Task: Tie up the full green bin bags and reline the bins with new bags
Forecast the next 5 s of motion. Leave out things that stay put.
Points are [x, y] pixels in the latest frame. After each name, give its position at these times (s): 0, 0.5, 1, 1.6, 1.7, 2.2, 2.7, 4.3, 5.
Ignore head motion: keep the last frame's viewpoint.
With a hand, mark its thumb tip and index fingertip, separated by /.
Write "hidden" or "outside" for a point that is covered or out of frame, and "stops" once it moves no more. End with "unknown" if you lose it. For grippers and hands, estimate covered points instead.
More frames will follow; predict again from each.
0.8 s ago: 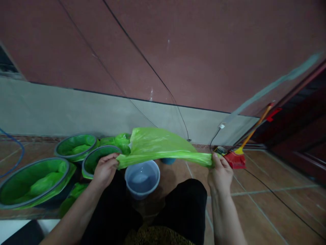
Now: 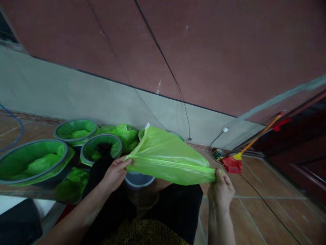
green plastic bin bag: [168, 158] [177, 146] [171, 161] [178, 159] [183, 159] [175, 156] [170, 155] [180, 162] [220, 171]
left hand: [134, 161]/[136, 159] [143, 161]/[143, 160] [132, 155]/[133, 157] [143, 160]/[144, 152] [146, 165]/[148, 158] [139, 158]/[140, 157] [129, 160]/[134, 157] [141, 154]/[142, 154] [168, 169]/[178, 159]
right hand: [217, 169]/[218, 173] [220, 173]/[220, 177] [221, 173]/[221, 177] [221, 172]/[218, 175] [221, 172]/[219, 176] [225, 173]/[225, 175] [224, 171]/[223, 172] unknown

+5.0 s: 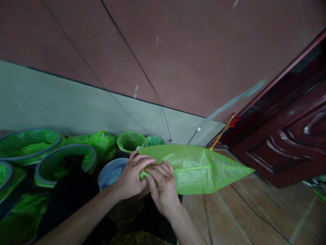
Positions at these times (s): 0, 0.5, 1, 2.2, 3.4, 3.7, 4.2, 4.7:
green plastic bin bag: [191, 169] [182, 177] [181, 160] [161, 144] [90, 188] [96, 181] [98, 184] [91, 187]
left hand: [147, 175]/[155, 163] [138, 170]/[143, 168] [129, 164]/[132, 161] [111, 123]/[111, 118] [3, 163]/[5, 164] [18, 174]/[19, 177] [30, 199]/[52, 197] unknown
right hand: [149, 173]/[143, 173] [217, 167]/[217, 162] [232, 163]/[233, 162] [208, 148]/[207, 148] outside outside outside outside/[81, 232]

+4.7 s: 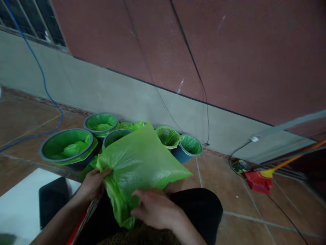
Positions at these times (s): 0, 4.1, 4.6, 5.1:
green plastic bin bag: [138, 167] [154, 167] [154, 167] [155, 170]
right hand: [131, 214]/[129, 200] [171, 182]/[170, 178] [158, 162]/[159, 161] [172, 166]/[173, 167]

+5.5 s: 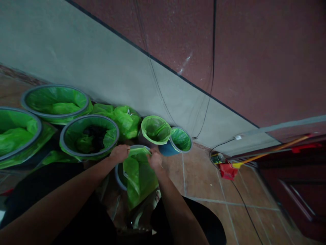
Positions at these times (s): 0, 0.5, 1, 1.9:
left hand: [128, 151]/[129, 153] [121, 147]/[123, 147] [134, 148]/[134, 150] [128, 147]/[128, 152]
right hand: [150, 155]/[151, 151] [169, 166]/[167, 168] unknown

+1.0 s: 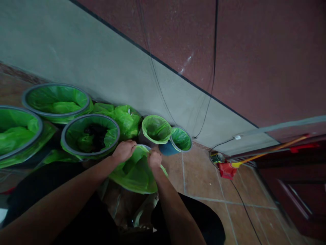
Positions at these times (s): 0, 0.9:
left hand: [135, 147]/[135, 149] [129, 146]/[128, 151]

